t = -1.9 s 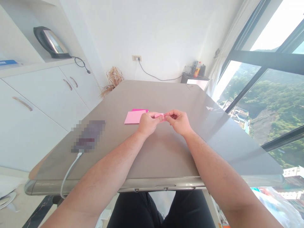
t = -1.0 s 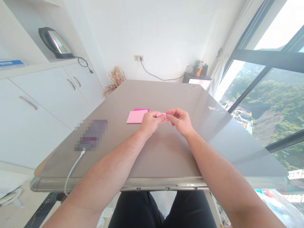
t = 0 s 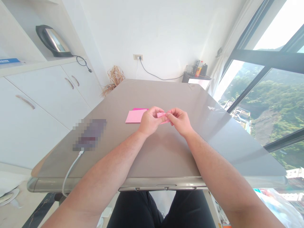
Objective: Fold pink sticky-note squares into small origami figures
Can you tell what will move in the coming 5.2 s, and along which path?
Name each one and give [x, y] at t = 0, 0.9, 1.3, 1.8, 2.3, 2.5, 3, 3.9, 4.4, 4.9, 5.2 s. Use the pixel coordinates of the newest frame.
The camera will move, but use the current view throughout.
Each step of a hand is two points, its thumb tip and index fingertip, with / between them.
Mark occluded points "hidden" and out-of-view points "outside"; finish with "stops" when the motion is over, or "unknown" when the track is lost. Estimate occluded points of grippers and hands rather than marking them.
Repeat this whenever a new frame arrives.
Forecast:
left hand: [168, 118]/[163, 114] [172, 120]/[165, 112] [173, 121]/[166, 114] [172, 120]/[164, 116] [168, 118]/[160, 116] [168, 118]/[160, 116] [167, 115]/[158, 115] [169, 119]/[162, 117] [166, 116]/[164, 115] [162, 115]/[163, 110] [160, 114]/[161, 110]

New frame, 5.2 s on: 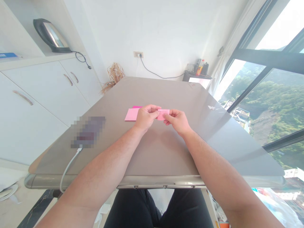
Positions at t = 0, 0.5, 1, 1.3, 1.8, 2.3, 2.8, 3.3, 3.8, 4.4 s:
left hand: [160, 113]/[160, 109] [162, 110]/[161, 113] [164, 111]/[162, 113] [164, 112]/[163, 114] [161, 115]/[161, 108] [161, 114]/[158, 109] [160, 114]/[158, 110] [165, 114]/[164, 112] [164, 113]/[165, 109] [163, 113]/[165, 109]
right hand: [163, 115]/[165, 118] [162, 115]/[165, 119] [165, 113]/[168, 118] [166, 113]/[168, 117] [168, 113]/[167, 112] [168, 113]/[166, 110] [168, 113]/[166, 110] [165, 115]/[167, 116] stops

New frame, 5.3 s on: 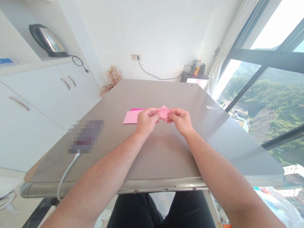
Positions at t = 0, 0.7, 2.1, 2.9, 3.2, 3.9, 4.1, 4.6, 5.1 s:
left hand: [161, 114]/[162, 111] [161, 113]/[162, 111] [159, 114]/[162, 111] [158, 115]/[159, 114] [161, 115]/[155, 109] [163, 115]/[158, 107] stops

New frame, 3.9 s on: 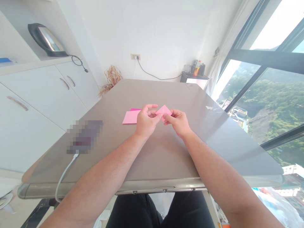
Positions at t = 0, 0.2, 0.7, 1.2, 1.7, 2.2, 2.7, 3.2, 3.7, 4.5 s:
folded pink sticky note: [164, 112] [164, 112] [164, 112] [165, 112] [166, 112] [165, 113] [164, 113] [161, 112] [161, 113] [159, 108]
left hand: [162, 115]/[157, 107] [162, 115]/[158, 107] [163, 115]/[158, 107] [163, 115]/[158, 107] [163, 113]/[162, 116] [162, 114]/[159, 117] [163, 114]/[161, 118] [163, 114]/[162, 116] [163, 115]/[158, 119] [156, 111]/[157, 113]
right hand: [164, 115]/[165, 117] [164, 116]/[165, 117] [163, 115]/[164, 117] [164, 115]/[165, 117] [165, 114]/[165, 116] [164, 115]/[165, 117] [163, 115]/[165, 118] [165, 112]/[166, 117] [165, 112]/[167, 118] [166, 110]/[166, 111]

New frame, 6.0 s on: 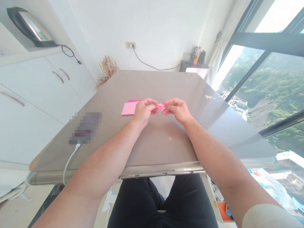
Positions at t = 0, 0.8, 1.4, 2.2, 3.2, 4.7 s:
left hand: [156, 107]/[156, 104] [158, 105]/[155, 103] [161, 104]/[158, 105] [162, 106]/[159, 106] [162, 104]/[160, 103] [160, 103]/[158, 102]

